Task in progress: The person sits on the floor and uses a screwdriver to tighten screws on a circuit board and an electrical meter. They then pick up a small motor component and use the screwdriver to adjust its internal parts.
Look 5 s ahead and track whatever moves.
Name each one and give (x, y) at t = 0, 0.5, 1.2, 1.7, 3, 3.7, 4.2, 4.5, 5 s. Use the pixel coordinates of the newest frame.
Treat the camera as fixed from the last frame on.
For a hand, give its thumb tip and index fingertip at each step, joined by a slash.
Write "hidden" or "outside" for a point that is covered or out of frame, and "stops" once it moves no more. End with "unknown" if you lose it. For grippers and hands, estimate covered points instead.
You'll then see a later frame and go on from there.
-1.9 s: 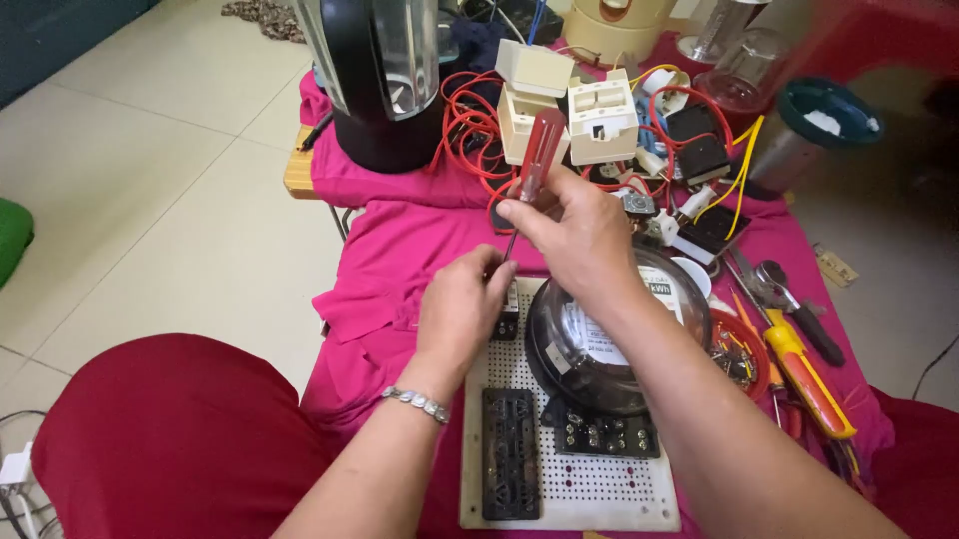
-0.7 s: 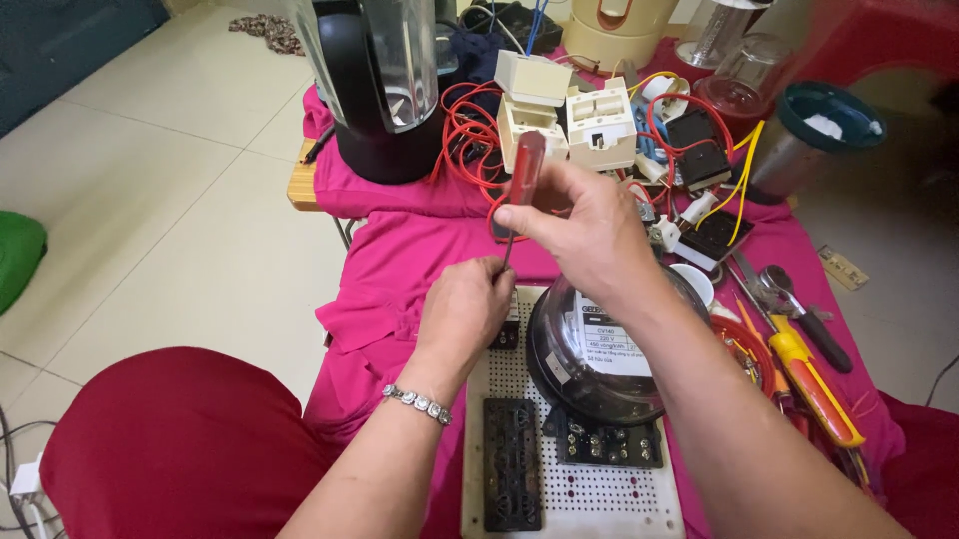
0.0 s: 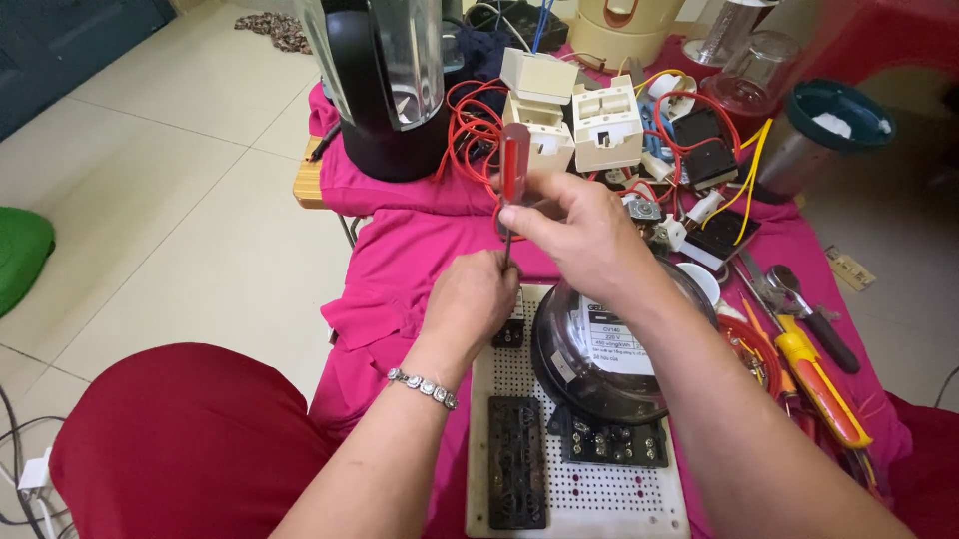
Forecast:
red-handled screwdriver: (511, 201) (517, 205) (515, 201) (523, 201) (644, 187) (636, 195) (571, 238) stops
left hand: (511, 270)/(512, 283) (509, 273)/(517, 282) (514, 267)/(508, 283) (519, 263)/(508, 282) (493, 329)/(492, 308) (495, 345)/(498, 331) (498, 351)/(484, 304) stops
right hand: (504, 218)/(510, 201) (498, 220)/(509, 194) (515, 221)/(514, 190) (506, 215)/(509, 186) (650, 166)/(658, 173) (631, 173)/(651, 177) (549, 237)/(586, 210) (544, 241)/(579, 212) (552, 242)/(580, 214)

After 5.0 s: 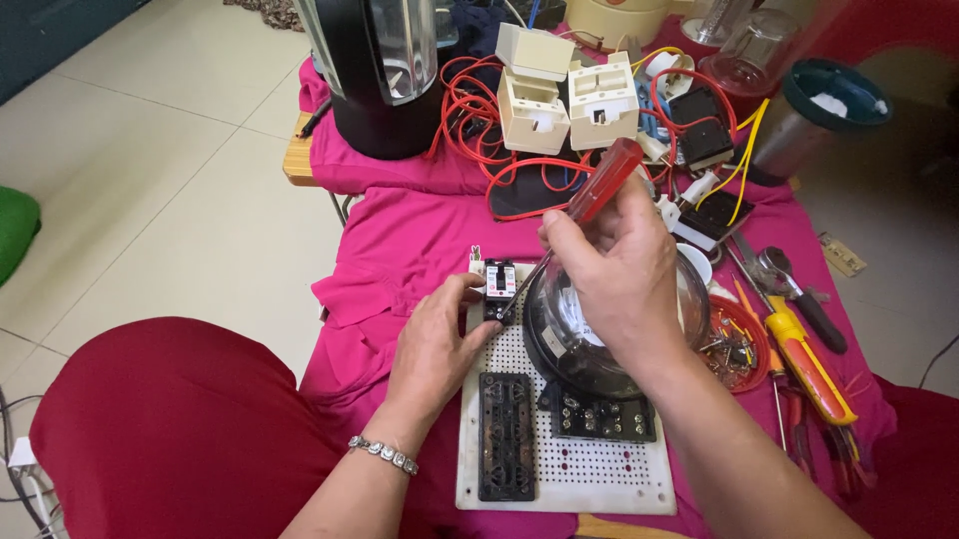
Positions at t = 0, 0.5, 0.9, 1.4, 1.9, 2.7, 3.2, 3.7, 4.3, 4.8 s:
red-handled screwdriver: (571, 220) (566, 213) (532, 233) (544, 233) (538, 207) (524, 214) (511, 203) (538, 215) (533, 221) (643, 193)
left hand: (496, 332)/(483, 284) (497, 333)/(484, 285) (496, 330)/(479, 277) (512, 316)/(496, 287) (508, 304)/(504, 292) (507, 304)/(508, 288) (503, 302)/(504, 287) (507, 308)/(511, 288) (507, 312)/(514, 295) (498, 316)/(488, 271)
right hand: (552, 218)/(580, 189) (539, 209)/(570, 173) (513, 249)/(527, 217) (514, 234)/(539, 199) (559, 89)/(509, 136) (465, 196)/(438, 125) (458, 182)/(446, 143) (505, 162)/(474, 181) (493, 172)/(485, 170) (689, 95)/(627, 107)

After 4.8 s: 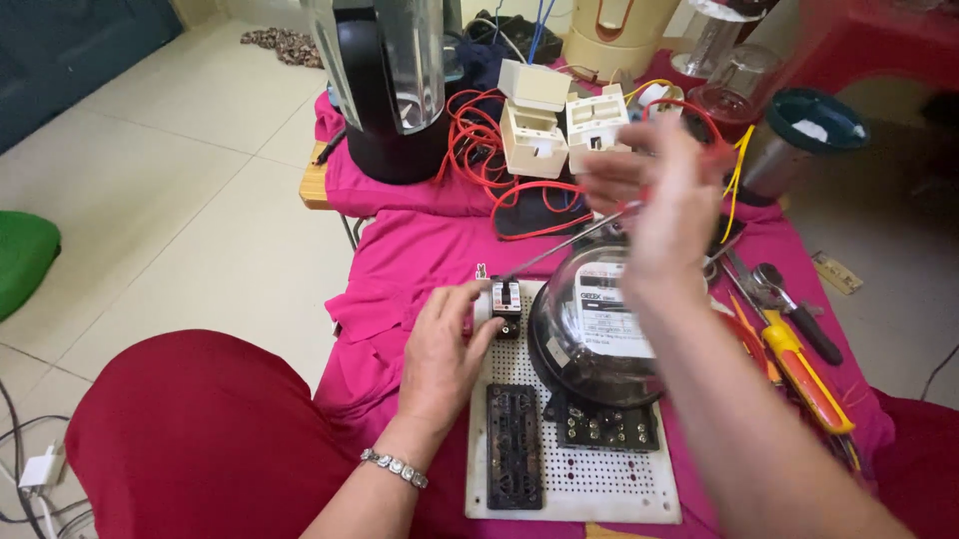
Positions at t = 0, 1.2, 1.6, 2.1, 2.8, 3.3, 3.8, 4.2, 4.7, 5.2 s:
red-handled screwdriver: (632, 208) (676, 212) (664, 287) (704, 334) (623, 351) (610, 360) (569, 356) (578, 393) (559, 347) (550, 365)
left hand: (497, 328)/(487, 283) (478, 347)/(473, 299) (521, 492)/(494, 366) (521, 536)/(512, 384) (495, 461)/(486, 405) (498, 457)/(497, 397) (507, 429)/(511, 394) (505, 431)/(508, 419) (502, 422)/(507, 406) (502, 421)/(508, 412)
right hand: (672, 119)/(616, 129) (712, 179)/(681, 193) (652, 290)/(645, 264) (688, 316)/(682, 307) (604, 348)/(597, 343) (582, 373)/(573, 370) (541, 355)/(552, 353) (569, 357)/(574, 260) (525, 245)/(511, 333) (527, 258)/(467, 254)

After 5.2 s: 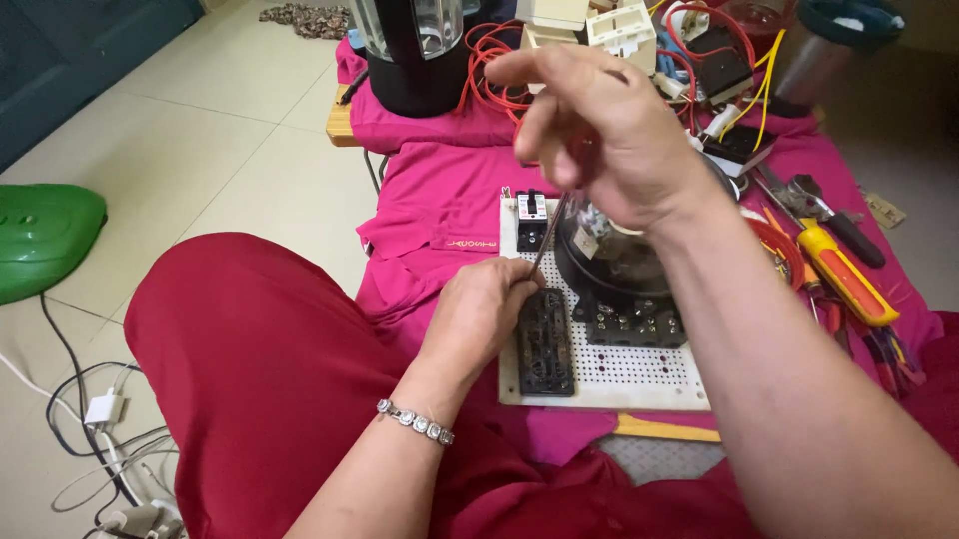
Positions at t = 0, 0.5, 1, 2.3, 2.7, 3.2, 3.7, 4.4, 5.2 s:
red-handled screwdriver: (574, 172) (562, 174) (573, 157) (560, 141) (549, 193) (589, 181) (741, 202) (681, 305) (613, 276)
left hand: (528, 292)/(534, 287) (537, 289)/(534, 291) (537, 294)/(536, 286) (535, 292)/(541, 277) (536, 294)/(533, 294) (571, 365)/(535, 288) (561, 347)/(541, 286) (531, 318)/(532, 292) (539, 307)/(553, 287)
right hand: (553, 52)/(499, 76) (511, 145)/(482, 28) (525, 87)/(496, 86) (522, 54)/(494, 140) (512, 192)/(515, 170) (563, 187)/(566, 190) (688, 194)/(677, 192) (627, 321)/(626, 306) (575, 294)/(576, 284)

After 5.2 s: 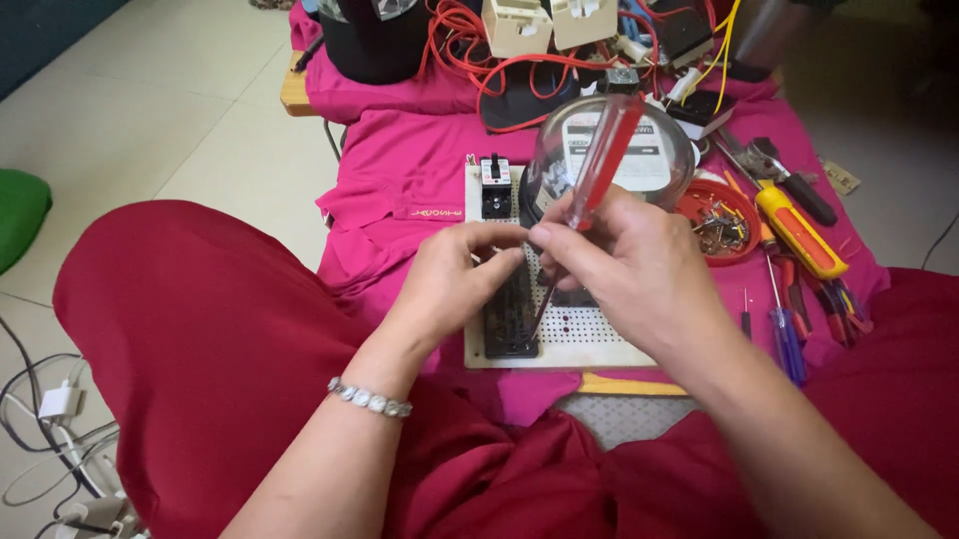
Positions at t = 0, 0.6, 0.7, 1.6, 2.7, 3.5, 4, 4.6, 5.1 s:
red-handled screwdriver: (580, 217) (626, 250) (625, 273) (625, 283) (608, 244) (591, 270) (592, 260) (563, 266) (780, 205)
left hand: (511, 260)/(523, 240) (543, 333)/(552, 334) (542, 335)/(553, 335) (538, 343)/(555, 345) (538, 342)/(560, 344) (535, 348)/(559, 347) (537, 350)/(565, 345) (535, 351)/(563, 344) (486, 299)/(510, 267)
right hand: (544, 237)/(544, 229) (558, 206)/(534, 139) (589, 137)/(532, 73) (561, 241)/(524, 185) (558, 239)/(539, 185) (558, 274)/(518, 210) (549, 265)/(540, 213) (534, 259)/(513, 203) (661, 172)/(691, 106)

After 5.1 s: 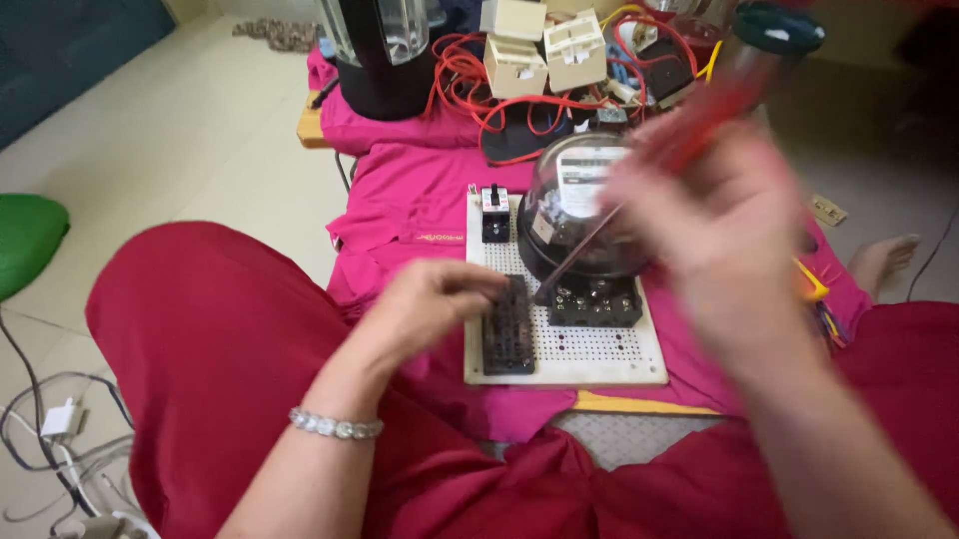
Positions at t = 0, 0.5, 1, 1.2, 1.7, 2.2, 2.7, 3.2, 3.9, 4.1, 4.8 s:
red-handled screwdriver: (652, 177) (744, 207) (693, 267) (701, 263) (702, 247) (712, 231) stops
white perforated board with electric meter: (559, 281) (559, 281) (559, 281) (559, 281) (559, 281) (559, 281) (555, 282) (553, 274) (559, 272) (554, 274) (419, 222)
left hand: (481, 306)/(503, 278) (530, 335)/(479, 278) (520, 332)/(478, 295) (518, 333)/(477, 297) (474, 263)/(461, 279) (482, 263)/(463, 273) (484, 267)/(459, 272) (482, 251)/(464, 241) (459, 268)/(452, 255) (454, 269)/(447, 249) (328, 255)/(316, 242)
right hand: (620, 185)/(641, 134) (746, 203)/(776, 171) (696, 243)/(716, 225) (706, 240)/(724, 221) (700, 240)/(722, 206) (648, 297)/(650, 297) (632, 302)/(630, 302) (631, 294)/(630, 302) (628, 267)/(630, 291) (630, 275)/(625, 298) (479, 195)/(483, 216)

